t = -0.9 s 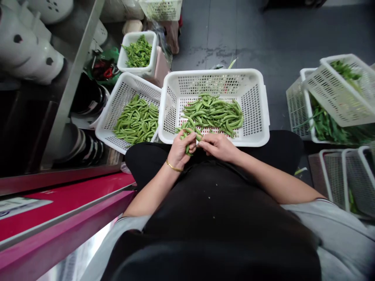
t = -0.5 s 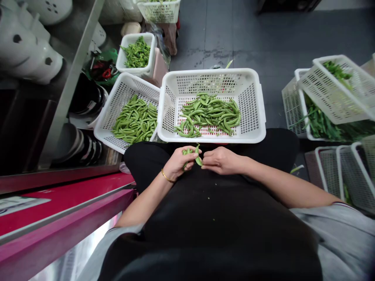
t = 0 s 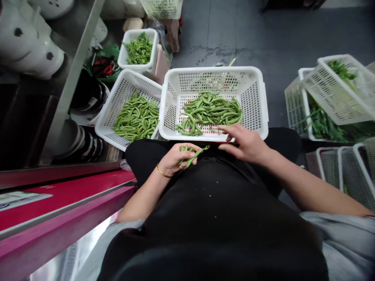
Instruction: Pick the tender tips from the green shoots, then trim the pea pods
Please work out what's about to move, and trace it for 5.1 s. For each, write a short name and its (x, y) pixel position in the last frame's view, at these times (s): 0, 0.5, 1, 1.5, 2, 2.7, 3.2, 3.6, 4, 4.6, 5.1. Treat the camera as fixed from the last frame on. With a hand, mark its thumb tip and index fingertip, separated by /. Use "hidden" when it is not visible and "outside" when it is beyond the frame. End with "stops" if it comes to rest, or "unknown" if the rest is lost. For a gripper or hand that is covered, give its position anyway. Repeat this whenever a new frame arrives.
handful of green pea pods: (183, 154) (186, 152) (181, 148) (193, 142) (189, 156) (178, 148) (167, 140) (176, 144) (179, 148) (199, 137) (190, 147)
green pea pod: hidden hidden hidden (217, 132) (201, 152) (200, 145) (174, 137) hidden hidden hidden hidden
green pea pod: hidden hidden hidden hidden hidden hidden hidden hidden (225, 126) (208, 132) (199, 141)
left hand: (197, 155)/(201, 152) (196, 152)/(197, 150) (190, 140)/(192, 135) (207, 143)/(204, 139) (202, 147)/(203, 148) (194, 149)/(193, 141) (175, 127)/(172, 131) (183, 135)/(186, 128) (189, 136)/(191, 134) (213, 128)/(212, 126) (202, 140)/(201, 133)
right hand: (220, 145)/(217, 136) (214, 156)/(212, 163) (226, 131)/(234, 133) (213, 130)/(219, 134) (206, 141)/(210, 145) (206, 155)/(212, 158) (221, 153)/(221, 154) (220, 127)/(221, 129) (231, 119)/(230, 121) (223, 116)/(222, 116) (226, 139)/(217, 136)

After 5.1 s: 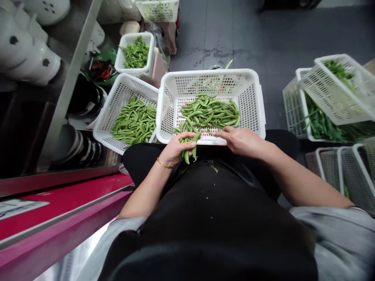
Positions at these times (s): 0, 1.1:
green pea pod: (195, 146) (192, 159)
left hand: (198, 144)/(197, 138) (186, 158)/(186, 149)
right hand: (222, 144)/(213, 140) (201, 162)/(206, 164)

